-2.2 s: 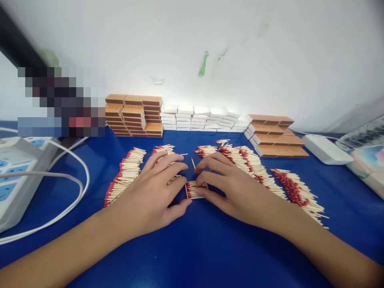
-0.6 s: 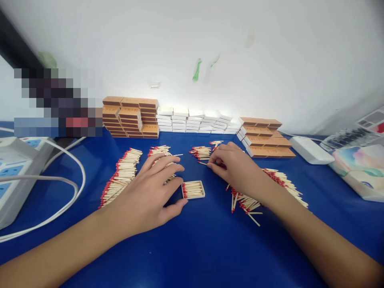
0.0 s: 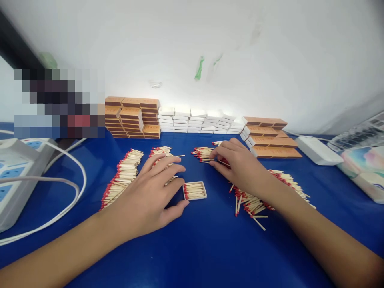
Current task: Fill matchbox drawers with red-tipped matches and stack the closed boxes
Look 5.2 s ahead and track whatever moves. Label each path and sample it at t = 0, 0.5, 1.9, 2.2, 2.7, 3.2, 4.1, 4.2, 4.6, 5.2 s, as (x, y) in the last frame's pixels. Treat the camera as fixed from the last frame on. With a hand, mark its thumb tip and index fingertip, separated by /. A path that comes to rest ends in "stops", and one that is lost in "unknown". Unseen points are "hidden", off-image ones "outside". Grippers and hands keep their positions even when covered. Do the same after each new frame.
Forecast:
red-tipped match: hidden hidden (205, 159) (205, 159) (204, 165) (193, 183) (194, 185) (193, 185) (194, 187) hidden
right hand: (212, 160)/(213, 164) (212, 161)/(213, 166) (212, 160)/(207, 162) (212, 161)/(205, 161) (209, 163)/(208, 166) (201, 176)/(202, 182) (201, 178)/(202, 184) (200, 178)/(201, 184) (200, 179)/(200, 185) (208, 167)/(203, 168)

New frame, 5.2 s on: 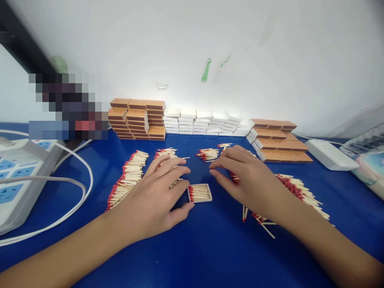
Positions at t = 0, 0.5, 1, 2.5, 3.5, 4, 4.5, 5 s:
right hand: (214, 170)/(209, 171) (215, 165)/(207, 161) (217, 164)/(208, 160) (203, 184)/(202, 189) (202, 185)/(201, 191) (205, 180)/(203, 185) (206, 179)/(204, 183) (204, 201)/(204, 190)

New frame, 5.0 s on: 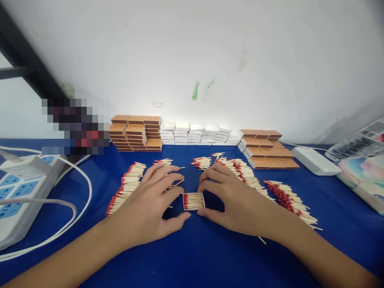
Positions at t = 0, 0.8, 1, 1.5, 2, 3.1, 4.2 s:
white matchbox drawer with matches: (194, 201) (195, 185) (195, 185) (196, 185) (212, 169) (207, 174) (205, 180)
orange matchbox sleeve: (135, 129) (133, 128) (134, 128) (135, 129) (184, 210) (176, 178) (183, 184)
left hand: (188, 207)/(186, 195) (138, 128)/(127, 128) (144, 129)/(128, 128) (147, 129)/(132, 128) (192, 217)/(181, 196) (179, 188)/(175, 171) (183, 199)/(181, 178)
right hand: (199, 210)/(199, 199) (199, 194)/(203, 186) (199, 194)/(203, 186) (199, 193)/(203, 186) (216, 175)/(222, 172) (212, 183)/(213, 176) (211, 187)/(209, 175)

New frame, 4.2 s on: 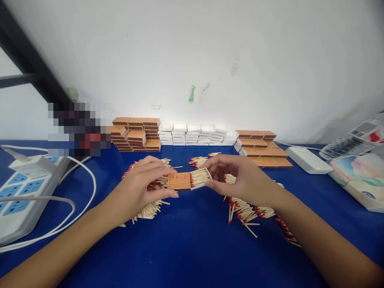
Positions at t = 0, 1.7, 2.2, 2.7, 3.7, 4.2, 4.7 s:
orange matchbox sleeve: (179, 182) (179, 199) (290, 134) (275, 143) (270, 143) (269, 142) (267, 142)
left hand: (179, 195)/(177, 175) (190, 236)/(182, 178) (187, 215)/(181, 176) (184, 207)/(179, 177) (187, 211)/(180, 180) (186, 214)/(180, 180) (186, 216)/(180, 181)
right hand: (205, 184)/(203, 173) (178, 204)/(167, 187) (289, 125)/(291, 126) (282, 141)/(283, 148) (262, 145)/(280, 139) (247, 144)/(282, 135) (240, 143)/(280, 132)

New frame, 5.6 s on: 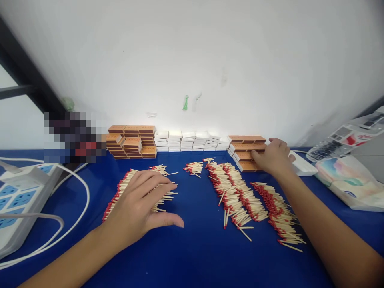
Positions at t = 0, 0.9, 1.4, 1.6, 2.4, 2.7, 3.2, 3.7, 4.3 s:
left hand: (182, 225)/(177, 188) (183, 223)/(179, 188) (184, 223)/(177, 189) (183, 225)/(177, 189) (181, 219)/(174, 186) (180, 219)/(174, 185) (181, 220)/(175, 185) (181, 219)/(175, 186) (123, 139)/(108, 130)
right hand: (254, 150)/(269, 140) (254, 149)/(266, 138) (252, 149)/(265, 138) (252, 149)/(264, 138) (246, 149)/(257, 141) (239, 149)/(251, 139) (235, 149)/(248, 140) (235, 149)/(247, 141) (241, 143)/(249, 134)

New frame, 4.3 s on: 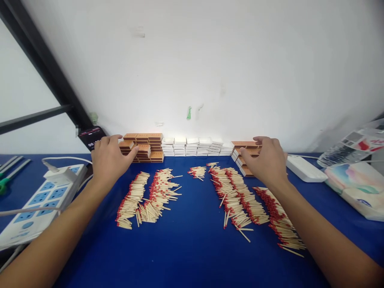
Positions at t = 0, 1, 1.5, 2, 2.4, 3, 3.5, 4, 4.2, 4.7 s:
orange matchbox sleeve: (126, 144) (145, 159) (161, 160) (176, 161) stops
empty white matchbox drawer: (169, 140) (169, 140) (169, 140) (171, 138) (172, 137) (194, 195) stops
empty white matchbox drawer: hidden hidden hidden hidden hidden (170, 141) (171, 142) (182, 143) (192, 153) (192, 158)
left hand: (136, 145)/(124, 137) (159, 160)/(150, 157) (181, 158)/(173, 157) (180, 139)/(181, 141) (179, 139)/(180, 142) (194, 183)/(192, 183) (167, 140)/(170, 143) (176, 149)/(183, 149) (186, 157)/(188, 157) (158, 136)/(153, 138)
right hand: (243, 148)/(251, 139) (242, 150)/(246, 144) (242, 150)/(242, 148) (243, 149)/(241, 148) (242, 151)/(240, 149) stops

